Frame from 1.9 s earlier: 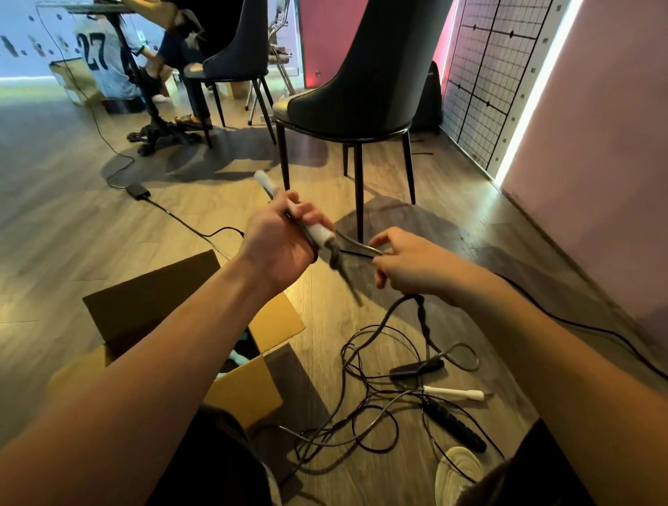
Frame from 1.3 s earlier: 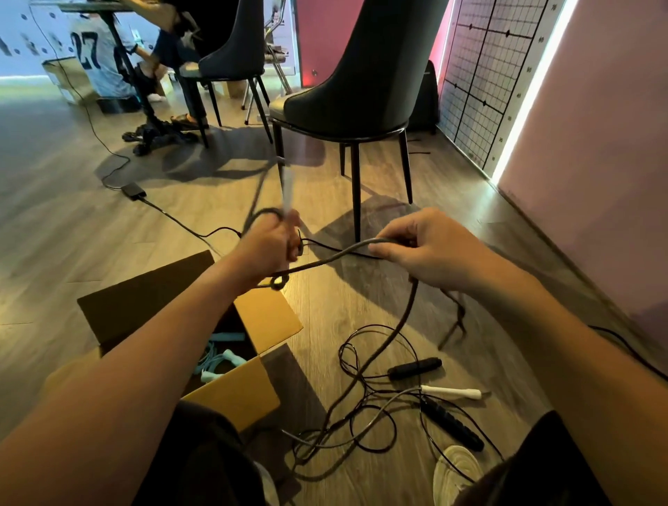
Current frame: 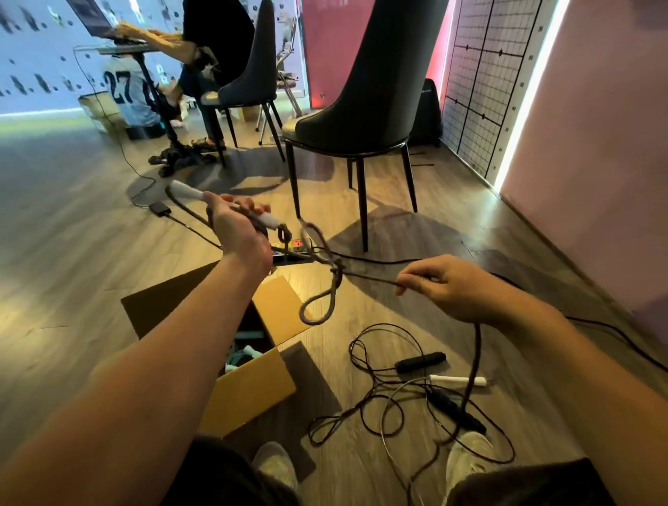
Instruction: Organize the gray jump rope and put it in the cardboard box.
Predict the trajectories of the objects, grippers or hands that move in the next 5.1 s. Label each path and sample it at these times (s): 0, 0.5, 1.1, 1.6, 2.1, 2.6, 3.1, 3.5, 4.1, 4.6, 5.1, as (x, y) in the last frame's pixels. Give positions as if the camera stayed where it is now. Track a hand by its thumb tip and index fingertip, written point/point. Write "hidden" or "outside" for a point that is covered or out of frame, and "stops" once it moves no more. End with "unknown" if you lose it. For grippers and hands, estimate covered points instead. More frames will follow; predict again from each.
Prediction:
gray jump rope with white handles: (334, 266) (375, 237) (371, 241) (364, 220) (396, 217) (390, 205) (385, 201) (394, 215) (397, 206) (393, 221) (373, 233)
left hand: (212, 195)/(238, 204) (356, 238)/(341, 270) (373, 252)/(368, 273) (381, 237)/(387, 249) (391, 224)/(393, 232) (348, 216)/(351, 225) (358, 227)/(357, 236) (381, 230)/(378, 239) (350, 211)/(359, 229) (301, 214)/(307, 218) (268, 226)/(272, 226)
right hand: (399, 279)/(396, 298) (474, 194)/(472, 222) (433, 255)/(436, 255) (411, 231)/(405, 217) (488, 183)/(486, 216) (476, 228)/(468, 237) (457, 234)/(440, 195) (409, 232)/(412, 228) (479, 212)/(484, 226) (467, 241)/(456, 246) (455, 245)/(468, 271)

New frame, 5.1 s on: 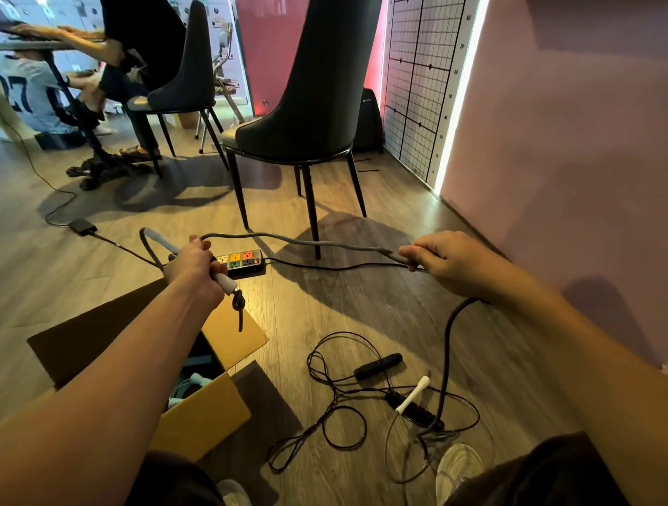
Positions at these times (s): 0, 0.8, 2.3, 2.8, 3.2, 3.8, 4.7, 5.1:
gray jump rope with white handles: (318, 243) (323, 207) (276, 217) (298, 273) (342, 277) (265, 213) (282, 253) (310, 254)
left hand: (204, 242)/(208, 242) (212, 214)/(224, 229) (206, 191)/(223, 199) (272, 243)/(269, 267) (339, 235)/(333, 290) (200, 189)/(232, 190) (295, 259)/(288, 276) (310, 233)/(295, 286)
right hand: (399, 250)/(413, 276) (428, 191)/(433, 227) (429, 257)/(430, 277) (388, 229)/(380, 249) (407, 202)/(406, 222) (349, 271)/(379, 287) (382, 198)/(382, 231) (413, 175)/(415, 199)

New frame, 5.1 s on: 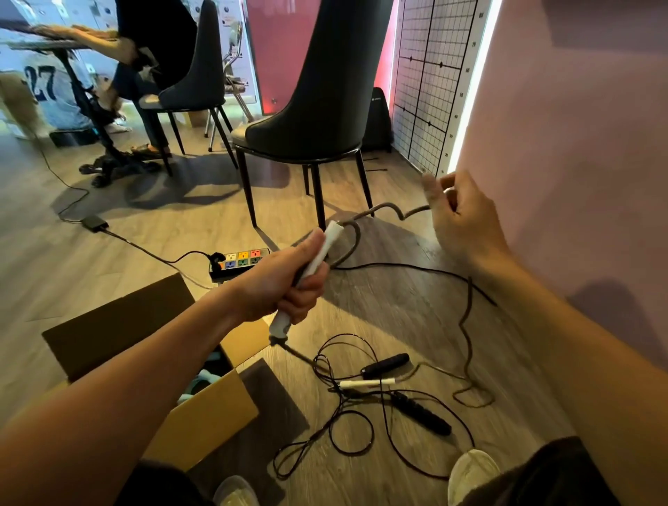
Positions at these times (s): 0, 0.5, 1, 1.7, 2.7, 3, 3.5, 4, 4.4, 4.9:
gray jump rope with white handles: (322, 254) (242, 190) (315, 247) (219, 206) (301, 228) (228, 211) (236, 214) (276, 255) (324, 294) (274, 219)
left hand: (322, 232)/(306, 285) (173, 164)/(200, 158) (316, 212)/(321, 267) (169, 178)/(200, 179) (269, 183)/(300, 187) (173, 184)/(203, 183) (272, 223)/(261, 242) (298, 250)/(284, 286) (351, 317)/(318, 335) (223, 181)/(257, 190)
right hand: (426, 175)/(427, 199) (363, 251)/(364, 264) (391, 169)/(404, 170) (348, 245)/(351, 264) (355, 248)/(372, 265) (352, 281)/(355, 280) (387, 214)/(387, 242) (389, 220)/(409, 236) (411, 187)/(423, 206) (350, 264)/(357, 287)

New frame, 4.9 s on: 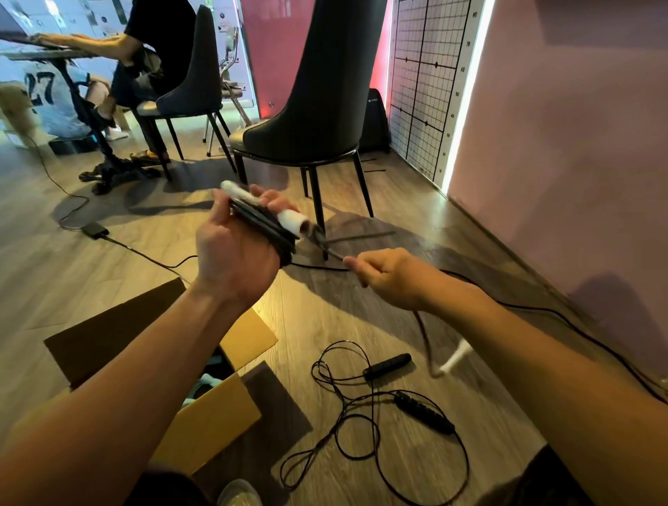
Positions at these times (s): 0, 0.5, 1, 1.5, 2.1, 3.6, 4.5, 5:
gray jump rope with white handles: (271, 222) (250, 239) (311, 288) (250, 243) (253, 269) (229, 295) (152, 393) (165, 405)
left hand: (219, 186)/(254, 194) (277, 232)/(280, 259) (322, 236)/(324, 286) (183, 192)/(218, 207) (233, 207)/(241, 229) (231, 266)/(244, 277) (147, 377)/(136, 379) (159, 390)/(141, 399)
right hand: (348, 266)/(356, 288) (349, 261)/(344, 257) (373, 228)/(394, 248) (353, 279)/(341, 260) (363, 305)/(355, 286) (247, 254)/(254, 246) (150, 379)/(159, 370) (158, 400)/(175, 390)

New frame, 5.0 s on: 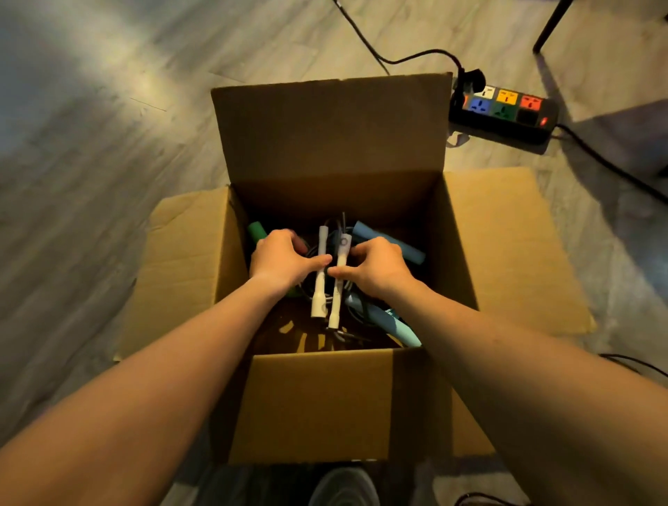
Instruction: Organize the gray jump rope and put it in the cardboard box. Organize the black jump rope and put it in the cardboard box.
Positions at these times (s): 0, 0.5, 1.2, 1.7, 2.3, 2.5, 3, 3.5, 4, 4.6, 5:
gray jump rope with white handles: (330, 280) (333, 284) (303, 260) stops
black jump rope: (482, 498) (482, 498) (482, 498) (482, 498) outside outside hidden hidden hidden hidden hidden
left hand: (330, 255)/(304, 250) (334, 261)/(313, 264) (557, 288)/(554, 265) outside outside outside unknown
right hand: (325, 269)/(346, 262) (331, 269)/(352, 268) outside outside outside outside unknown

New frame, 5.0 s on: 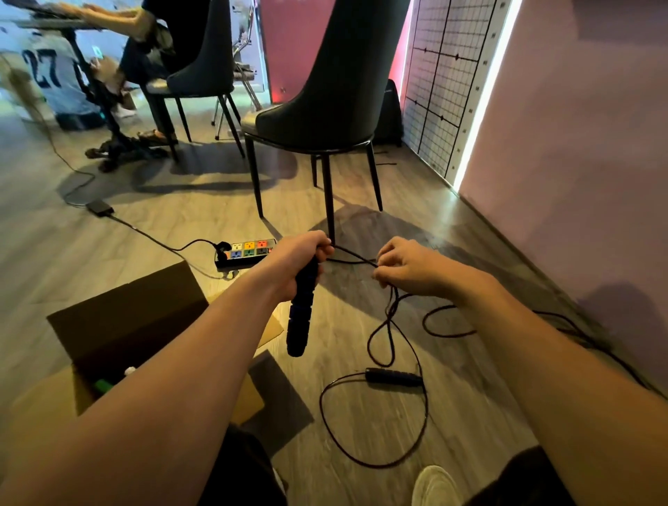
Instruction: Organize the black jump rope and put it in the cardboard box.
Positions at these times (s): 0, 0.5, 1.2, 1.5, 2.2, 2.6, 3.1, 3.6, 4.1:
black jump rope: (391, 308) (416, 286) (370, 309) (398, 327) (400, 300) (388, 295) (393, 288) (382, 281) (408, 298)
left hand: (325, 244)/(329, 250) (302, 246)/(310, 247) (360, 231)/(352, 259) (377, 255)/(359, 285) (259, 179)/(272, 186) (312, 187)/(306, 200) (359, 212)/(358, 266) (288, 167)/(343, 184) (239, 184)/(267, 189)
right hand: (372, 273)/(383, 292) (426, 208)/(388, 242) (378, 223)/(386, 252) (385, 201)/(391, 226) (358, 263)/(385, 280) (352, 241)/(373, 251) (386, 236)/(389, 229) (396, 226)/(390, 220) (405, 247)/(382, 256)

